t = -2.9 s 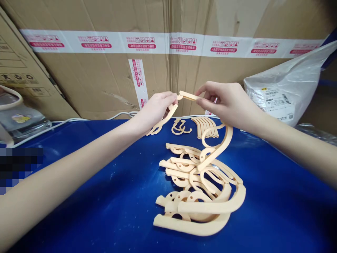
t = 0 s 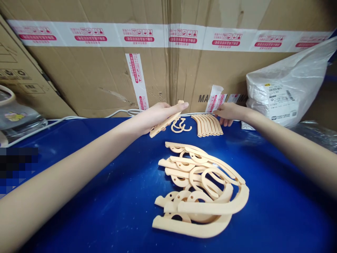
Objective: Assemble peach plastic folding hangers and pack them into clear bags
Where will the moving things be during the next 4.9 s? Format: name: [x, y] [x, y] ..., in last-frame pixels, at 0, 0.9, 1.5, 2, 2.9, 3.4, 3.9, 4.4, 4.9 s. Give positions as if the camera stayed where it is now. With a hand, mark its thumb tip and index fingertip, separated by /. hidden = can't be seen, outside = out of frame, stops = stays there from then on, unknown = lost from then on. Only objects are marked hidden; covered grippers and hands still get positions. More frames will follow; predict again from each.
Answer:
peach folding hanger: [168, 120] [202, 101] [213, 104] [191, 96] [229, 101] [223, 121] hidden hidden hidden
peach folding hanger: [232, 190] [232, 190] [232, 190] [232, 190] [232, 190] [232, 190] [232, 190] [232, 190] [222, 153]
left hand: [189, 103]/[179, 119] [188, 100]/[184, 111] [185, 98]/[187, 113] [178, 103]/[181, 105] [150, 111]/[147, 114] [153, 118]/[146, 116] [178, 150]/[175, 143] [177, 150]/[177, 142] [198, 121]/[197, 126]
right hand: [212, 114]/[214, 119] [200, 101]/[204, 106] [224, 83]/[233, 74] [207, 96]/[204, 97] [226, 101]/[231, 101] [228, 127]/[225, 127] [228, 127]/[221, 127] [207, 153]/[208, 149] [200, 124]/[201, 125]

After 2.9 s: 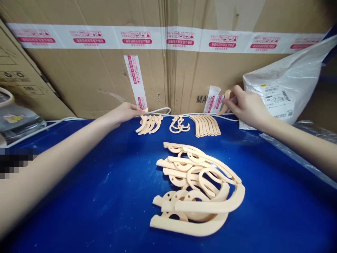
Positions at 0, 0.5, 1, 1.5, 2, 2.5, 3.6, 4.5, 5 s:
peach folding hanger: [225, 102] [220, 121] hidden hidden hidden hidden hidden hidden hidden
peach folding hanger: [230, 189] [230, 189] [230, 189] [230, 189] [219, 153] [219, 123] [173, 107] [164, 120] [160, 125]
left hand: [148, 112]/[145, 115] [151, 119]/[145, 117] [175, 150]/[173, 143] [175, 150]/[175, 142] [194, 122]/[194, 126] [175, 96]/[171, 107] [180, 117]/[187, 111] [180, 109]/[173, 117] [183, 107]/[175, 120]
right hand: [223, 101]/[227, 102] [225, 127]/[222, 127] [225, 128]/[218, 127] [204, 153]/[205, 149] [197, 125]/[198, 125] [191, 101]/[196, 112] [191, 103]/[192, 106] [197, 115]/[200, 119] [194, 117]/[196, 116]

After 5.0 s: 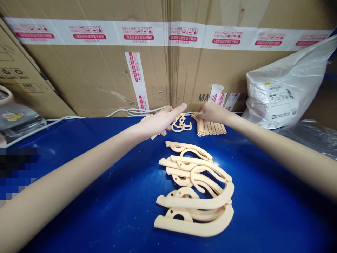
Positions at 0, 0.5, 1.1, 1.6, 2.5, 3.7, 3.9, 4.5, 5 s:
peach folding hanger: [163, 123] [171, 123] [197, 100] [232, 115] [194, 88] [212, 111] [215, 119] hidden hidden
left hand: [187, 105]/[178, 118] [190, 109]/[179, 120] [185, 84]/[180, 95] [186, 97]/[184, 109] [183, 92]/[189, 100] [159, 112]/[154, 116] [164, 113]/[160, 110] [184, 150]/[180, 142] [199, 127]/[197, 126]
right hand: [197, 116]/[198, 114] [196, 115]/[198, 114] [192, 94]/[194, 98] [206, 86]/[202, 96] [212, 86]/[218, 77] [211, 110]/[210, 110] [213, 119]/[208, 120] [209, 123]/[203, 124] [211, 121]/[204, 122]

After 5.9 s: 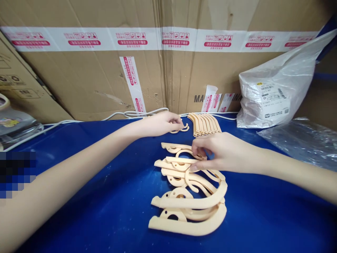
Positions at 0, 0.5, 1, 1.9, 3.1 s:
peach folding hanger: [212, 183] [195, 158] [214, 127] [230, 107] [171, 115]
left hand: [186, 127]/[183, 131] [187, 121]/[179, 124] [177, 98]/[171, 111] [141, 125]/[132, 125] [181, 117]/[186, 113]
right hand: [191, 167]/[201, 158] [189, 128]/[200, 134] [186, 102]/[194, 115] [206, 86]/[202, 87] [190, 109]/[190, 108]

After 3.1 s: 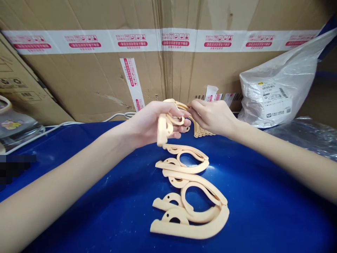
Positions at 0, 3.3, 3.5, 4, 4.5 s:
peach folding hanger: [171, 116] [172, 126] [179, 112] [191, 98] [229, 113]
left hand: [182, 118]/[187, 114] [183, 107]/[176, 123] [170, 100]/[173, 108] [174, 98]/[169, 112] [178, 111]/[176, 119]
right hand: [191, 110]/[191, 109] [191, 109]/[201, 110] [185, 91]/[182, 116] [196, 97]/[194, 99] [206, 87]/[202, 94]

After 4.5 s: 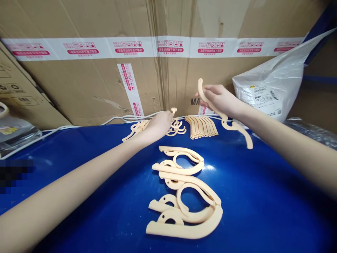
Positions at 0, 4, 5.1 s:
left hand: [174, 114]/[172, 123] [195, 113]/[197, 117] [196, 115]/[201, 117]

